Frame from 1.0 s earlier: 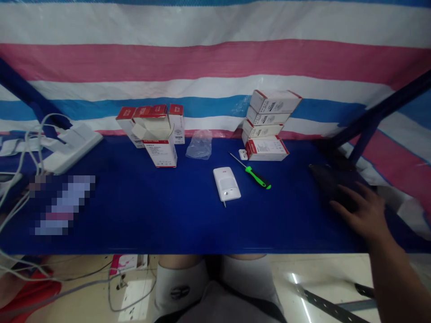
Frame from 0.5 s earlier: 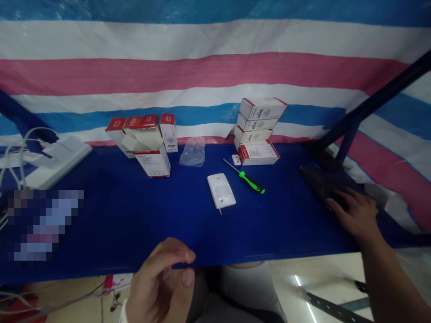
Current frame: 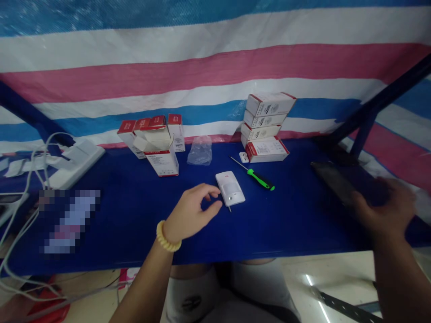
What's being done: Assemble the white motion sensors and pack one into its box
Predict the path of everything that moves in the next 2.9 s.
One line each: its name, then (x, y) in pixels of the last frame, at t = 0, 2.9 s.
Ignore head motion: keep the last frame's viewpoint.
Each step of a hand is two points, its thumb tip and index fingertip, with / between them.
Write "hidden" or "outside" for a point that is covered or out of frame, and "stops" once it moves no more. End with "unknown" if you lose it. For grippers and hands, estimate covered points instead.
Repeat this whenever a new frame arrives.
left hand: (219, 200)/(221, 194) (231, 204)/(223, 168)

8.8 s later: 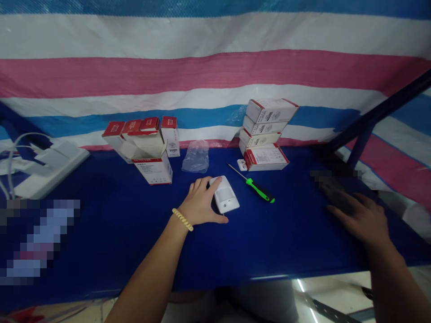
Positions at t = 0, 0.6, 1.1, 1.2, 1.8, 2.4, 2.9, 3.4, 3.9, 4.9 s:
black smartphone: (334, 192) (334, 192) (334, 192) (334, 192) (342, 198) (336, 197) stops
right hand: (327, 203)/(338, 191) (329, 202)/(337, 191) (324, 198)/(328, 186) (324, 198)/(328, 186) (340, 209)/(352, 202) (334, 211)/(339, 201) stops

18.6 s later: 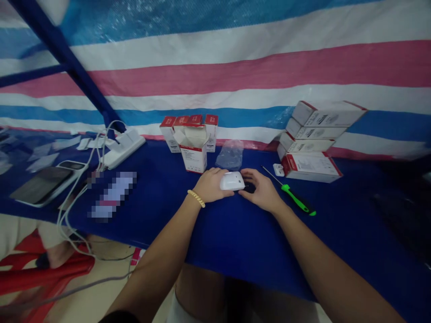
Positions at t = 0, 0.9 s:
white motion sensor: (232, 181) (246, 173)
left hand: (231, 194)/(230, 173) (234, 176)/(235, 164)
right hand: (239, 190)/(240, 172) (254, 168)/(253, 165)

